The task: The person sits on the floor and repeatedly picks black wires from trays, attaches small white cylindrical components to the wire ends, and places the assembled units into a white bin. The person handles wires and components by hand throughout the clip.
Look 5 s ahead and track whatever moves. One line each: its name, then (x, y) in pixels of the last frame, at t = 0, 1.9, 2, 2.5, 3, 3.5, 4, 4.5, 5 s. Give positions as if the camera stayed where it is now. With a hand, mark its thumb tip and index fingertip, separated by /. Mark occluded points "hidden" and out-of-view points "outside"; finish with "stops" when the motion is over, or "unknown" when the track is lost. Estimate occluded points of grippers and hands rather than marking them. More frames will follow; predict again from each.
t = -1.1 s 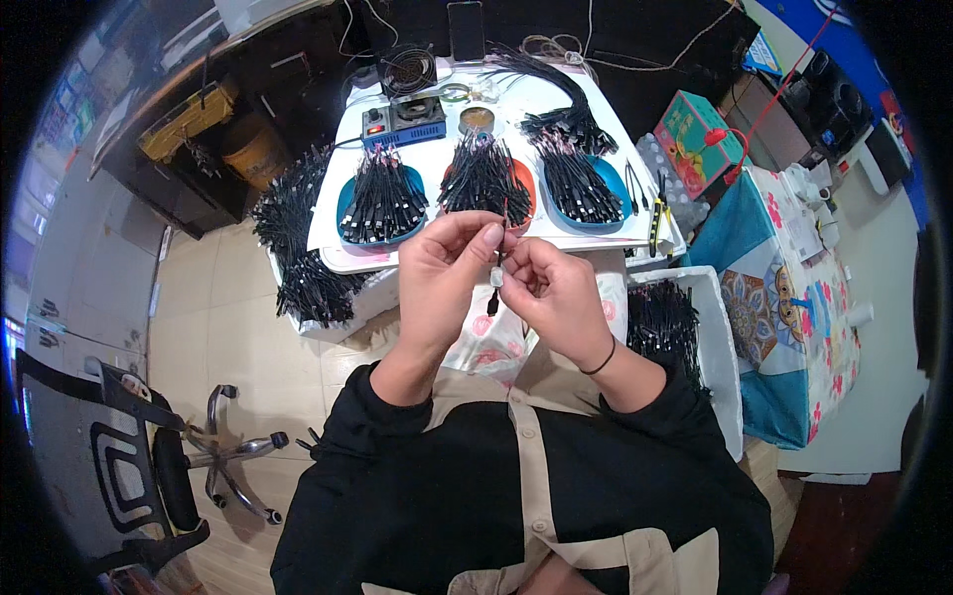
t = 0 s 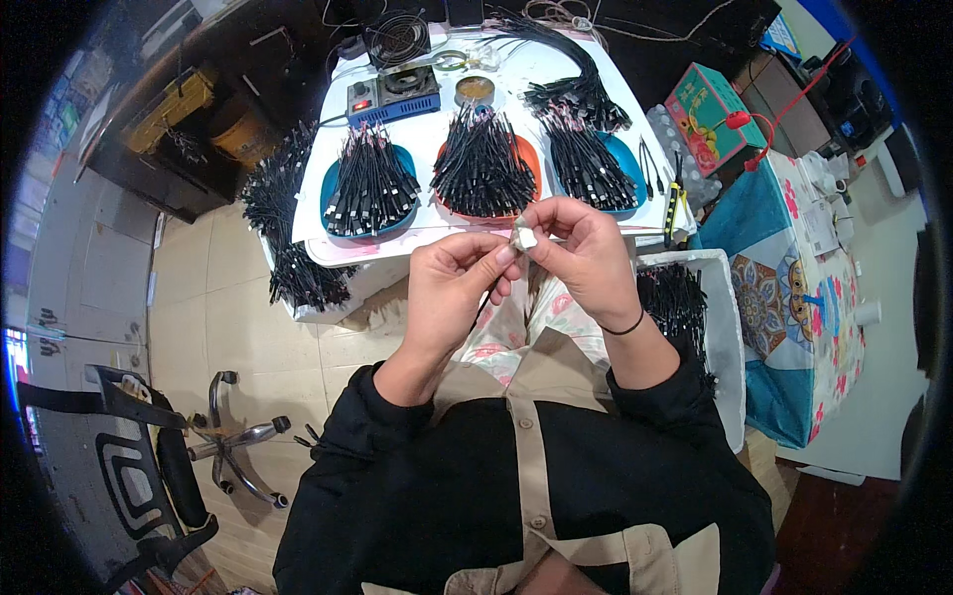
short black cable: (490, 290) (457, 261) (467, 259) (504, 299) (526, 323) (526, 333) (518, 284) (498, 294) (499, 302)
short black cable: hidden (517, 120) (520, 241) (539, 242) hidden hidden hidden hidden hidden
left hand: (510, 251)/(515, 248) (453, 227)/(460, 217) (459, 213)/(470, 206) (522, 254)/(524, 235) (536, 276)/(546, 256) (540, 283)/(554, 278) (526, 268)/(534, 261) (515, 257)/(524, 254) unknown
right hand: (522, 239)/(521, 224) (525, 156)/(532, 158) (524, 233)/(530, 233) (562, 261)/(558, 249) (571, 271)/(563, 254) (566, 272)/(550, 259) (596, 188)/(589, 183) (604, 148)/(611, 151) (601, 139)/(606, 140)

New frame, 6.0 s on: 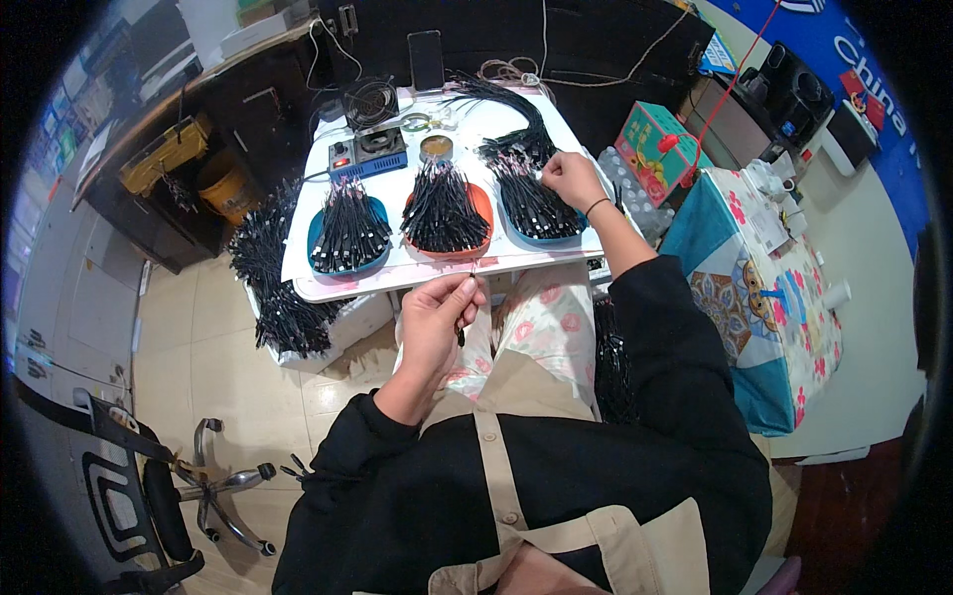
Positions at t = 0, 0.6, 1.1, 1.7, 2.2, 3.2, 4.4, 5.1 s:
short black cable: (460, 324) (494, 321) (499, 322) (492, 362) (524, 311) (478, 289) (506, 287) (524, 342)
short black cable: (539, 178) (510, 317) hidden hidden hidden hidden hidden hidden
long black cable: hidden hidden hidden hidden hidden (536, 126) (550, 352) (525, 291)
left hand: (471, 281)/(480, 276) (502, 267)/(509, 250) (508, 281)/(517, 273) (507, 295)/(520, 306) (517, 321)/(522, 314) (478, 292)/(487, 295) (508, 267)/(524, 263) (518, 346)/(529, 342)
right hand: (542, 177)/(547, 177) (514, 289)/(513, 283) (527, 272)/(523, 264) (532, 290)/(522, 273) (532, 297)/(511, 291) (538, 132)/(555, 130) (541, 339)/(537, 322) (556, 256)/(541, 241)

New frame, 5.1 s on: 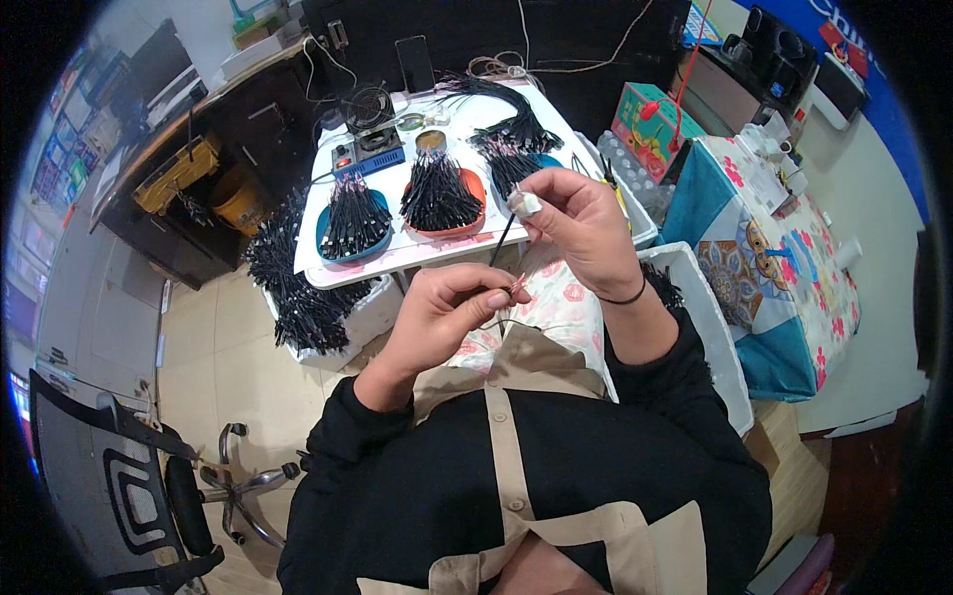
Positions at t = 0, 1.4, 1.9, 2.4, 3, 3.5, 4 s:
short black cable: (508, 292) (468, 328) (508, 283) (512, 275) (501, 298) (515, 294) (518, 302)
long black cable: (502, 241) (491, 330) (486, 339) (488, 331) hidden hidden hidden
left hand: (501, 295)/(514, 292) (484, 264)/(503, 252) (502, 289)/(514, 280) (508, 280)/(518, 276) (499, 299)/(508, 303) (512, 300)/(517, 304) (503, 319)/(509, 298)
right hand: (523, 204)/(512, 194) (512, 250)/(505, 235) (526, 261)/(495, 243) (529, 245)/(521, 246) (567, 244)/(560, 225) (540, 294)/(536, 278) (540, 300)/(533, 290)

